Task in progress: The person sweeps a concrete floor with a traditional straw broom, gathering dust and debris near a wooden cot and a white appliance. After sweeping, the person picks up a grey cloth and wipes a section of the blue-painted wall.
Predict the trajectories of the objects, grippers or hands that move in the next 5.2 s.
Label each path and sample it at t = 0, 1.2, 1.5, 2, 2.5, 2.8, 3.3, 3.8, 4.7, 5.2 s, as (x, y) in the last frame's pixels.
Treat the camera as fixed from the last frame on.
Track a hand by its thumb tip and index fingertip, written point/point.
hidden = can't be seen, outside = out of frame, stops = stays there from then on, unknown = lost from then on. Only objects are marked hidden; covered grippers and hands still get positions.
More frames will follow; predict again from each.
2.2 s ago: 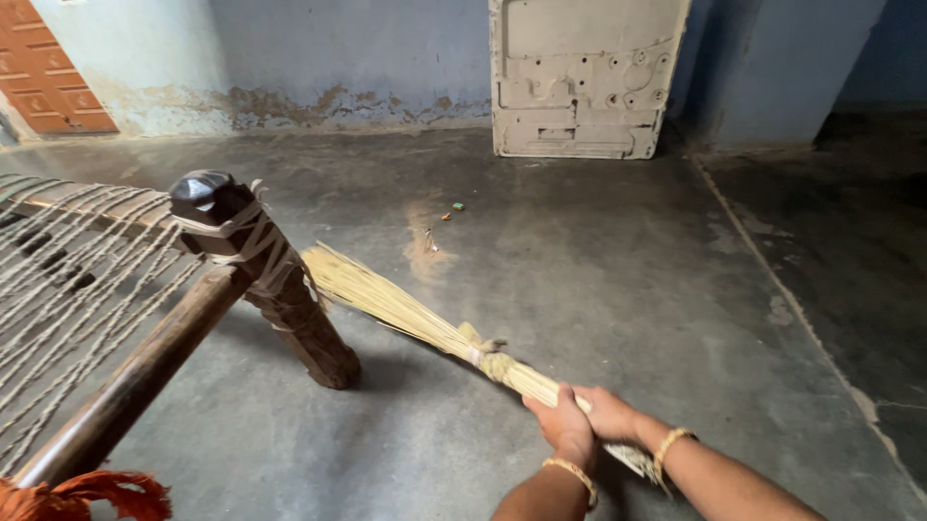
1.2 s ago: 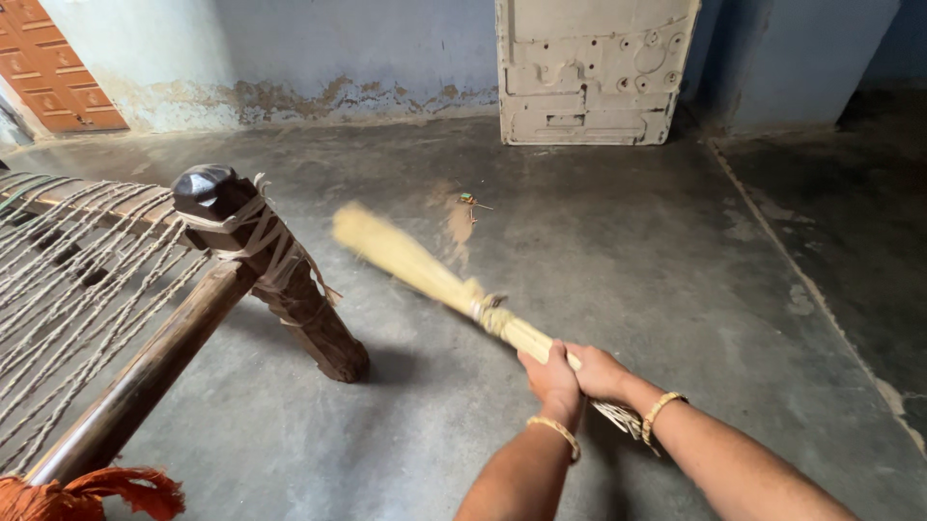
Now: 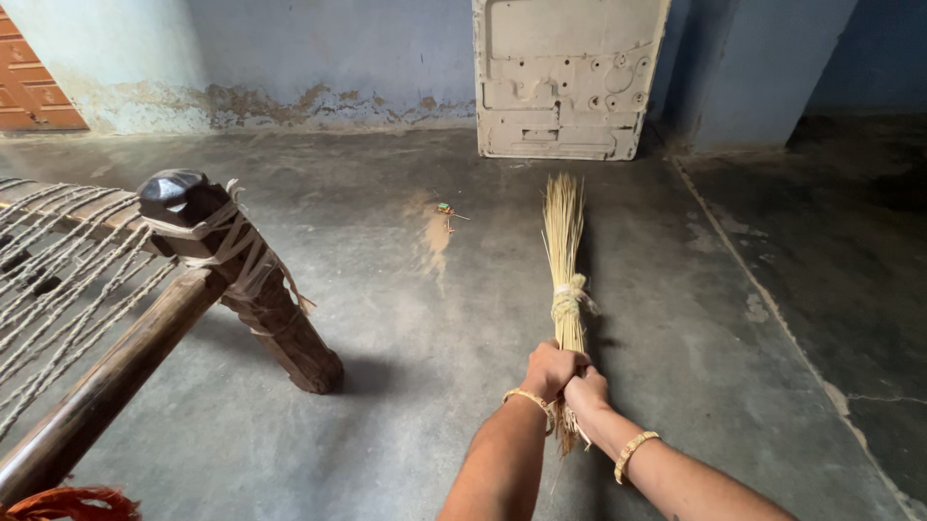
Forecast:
straw broom: (566, 297) (551, 297) (512, 302) (500, 294) (471, 349) (418, 328) (471, 295) (451, 340) (503, 353) (419, 354)
left hand: (584, 358)/(569, 355) (574, 351)/(560, 352) (552, 353)/(541, 358) (534, 348)/(514, 348) (489, 412)/(483, 412) (445, 359)/(435, 364) (498, 345)/(484, 345) (476, 382)/(463, 380) (525, 415)/(502, 410) (453, 394)/(439, 398)
right hand: (563, 370)/(569, 361) (559, 365)/(557, 360) (545, 371)/(540, 367) (515, 401)/(518, 386) (469, 454)/(468, 451) (435, 393)/(426, 403) (482, 387)/(483, 377) (471, 429)/(465, 432) (512, 465)/(529, 442) (454, 446)/(449, 436)

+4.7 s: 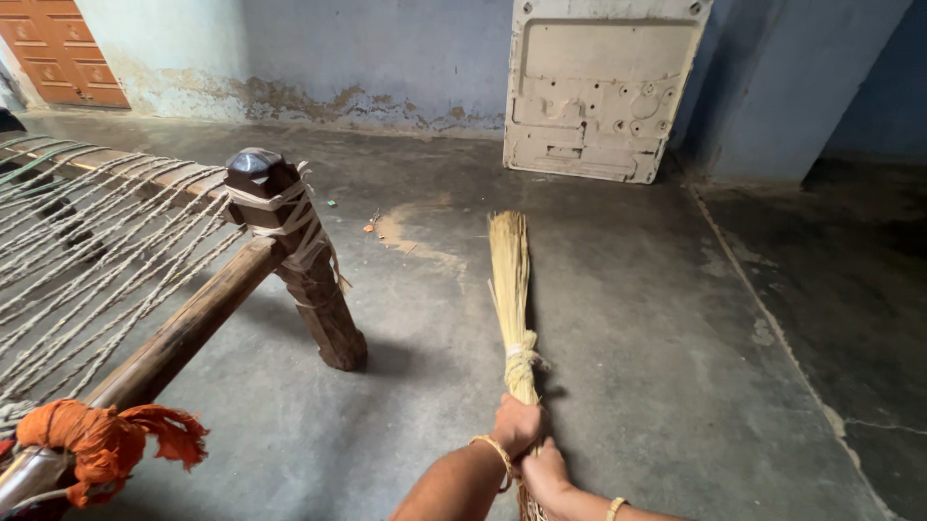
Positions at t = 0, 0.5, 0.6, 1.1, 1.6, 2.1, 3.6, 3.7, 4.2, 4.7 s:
straw broom: (519, 352) (439, 345) (436, 334) (503, 306) (485, 321) (512, 293) (562, 278) (563, 285) (487, 291) (532, 266)
left hand: (536, 411)/(513, 406) (467, 386)/(453, 390) (469, 372)/(447, 377) (528, 351)/(504, 349) (513, 359)/(496, 363) (538, 334)/(513, 334) (586, 326)/(580, 331) (581, 330)/(576, 335) (528, 325)/(529, 332) (561, 312)/(558, 321)
right hand: (518, 459)/(535, 440) (465, 434)/(460, 425) (463, 421)/(464, 404) (515, 395)/(525, 378) (507, 403)/(506, 393) (532, 384)/(538, 369) (565, 343)/(564, 332) (561, 341)/(562, 334) (524, 349)/(519, 339) (549, 338)/(553, 325)

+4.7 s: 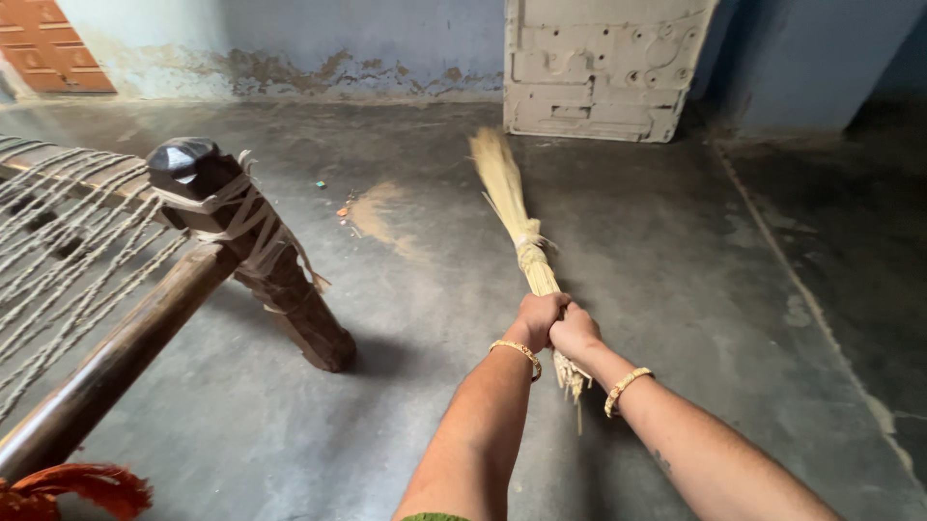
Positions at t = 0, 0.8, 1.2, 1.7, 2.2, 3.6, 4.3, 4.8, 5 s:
straw broom: (529, 247) (519, 285) (523, 291) (528, 316) stops
left hand: (565, 295)/(562, 305) (554, 336)/(552, 340) (558, 336)/(550, 342) (592, 320)/(587, 323) (669, 327)/(667, 336) (807, 359)/(798, 364) outside outside outside
right hand: (551, 325)/(556, 310) (532, 372)/(543, 359) (538, 377)/(561, 357) (563, 359)/(592, 334) (624, 373)/(637, 354) (790, 393)/(800, 366) outside outside outside

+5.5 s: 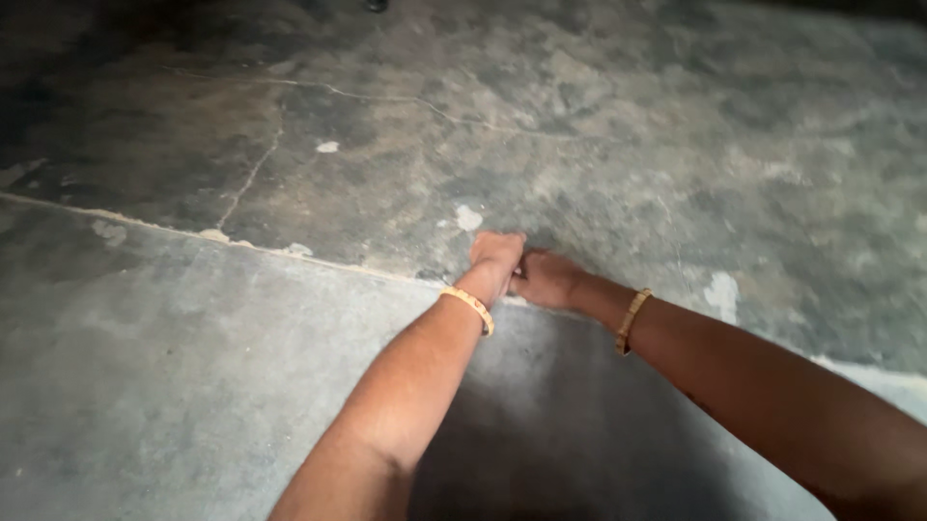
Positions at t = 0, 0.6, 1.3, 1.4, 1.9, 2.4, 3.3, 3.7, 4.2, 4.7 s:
left hand: (522, 234)/(517, 249) (639, 256)/(625, 262) (702, 275)/(682, 280) (717, 275)/(695, 279) (863, 327)/(823, 327) outside outside outside outside outside/(896, 405)
right hand: (504, 281)/(515, 279) (623, 299)/(637, 295) (678, 318)/(695, 309) (696, 323)/(713, 314) (823, 368)/(840, 358) (881, 449)/(922, 430) outside outside outside (919, 454)/(922, 448)

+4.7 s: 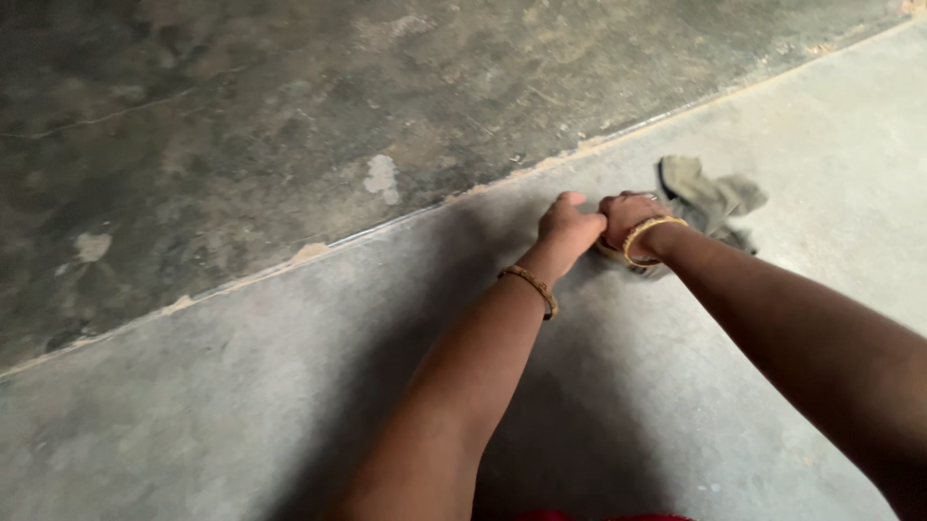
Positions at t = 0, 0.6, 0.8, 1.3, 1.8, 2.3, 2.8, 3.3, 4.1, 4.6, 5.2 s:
grey cloth: (695, 210) (471, 208) (424, 194) (353, 136) (347, 157) (309, 127) (243, 110) (206, 136) outside hidden hidden
left hand: (601, 221)/(577, 197) (453, 156)/(445, 144) (396, 125)/(395, 111) (298, 62)/(286, 54) (250, 60)/(240, 65) (234, 78)/(220, 67) (113, 19)/(117, 9) (62, 44)/(60, 38) outside unknown
right hand: (601, 227)/(608, 219) (420, 113)/(442, 113) (374, 95)/(398, 88) (327, 150)/(332, 102) (317, 39)/(331, 42) outside (175, 77)/(172, 47) (147, 75)/(157, 74) outside unknown

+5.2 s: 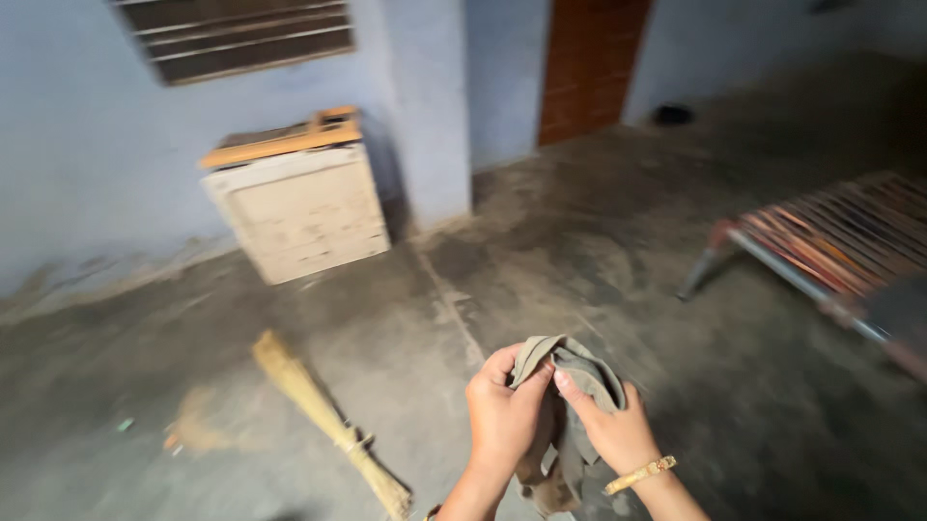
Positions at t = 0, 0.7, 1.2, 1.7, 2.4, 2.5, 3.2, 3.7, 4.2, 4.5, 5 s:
grey cloth: (562, 412) (345, 503) (230, 498) (205, 475) (216, 455) (225, 451) (347, 347) (429, 262) (478, 190) (494, 176) (503, 147)
left hand: (546, 364)/(541, 352) (294, 454)/(287, 434) (168, 449)/(166, 435) (143, 431)/(141, 419) (151, 421)/(145, 411) (156, 417)/(150, 407) (298, 323)/(291, 311) (394, 231)/(393, 221) (451, 170)/(452, 163) (469, 149)/(469, 143) (484, 124)/(482, 118)
right hand: (564, 378)/(572, 373) (334, 455)/(333, 438) (205, 456)/(210, 439) (186, 434)/(191, 420) (194, 421)/(199, 411) (198, 417)/(199, 407) (343, 316)/(336, 301) (437, 237)/(434, 225) (490, 175)/(488, 165) (502, 158)/(499, 152) (507, 135)/(503, 131)

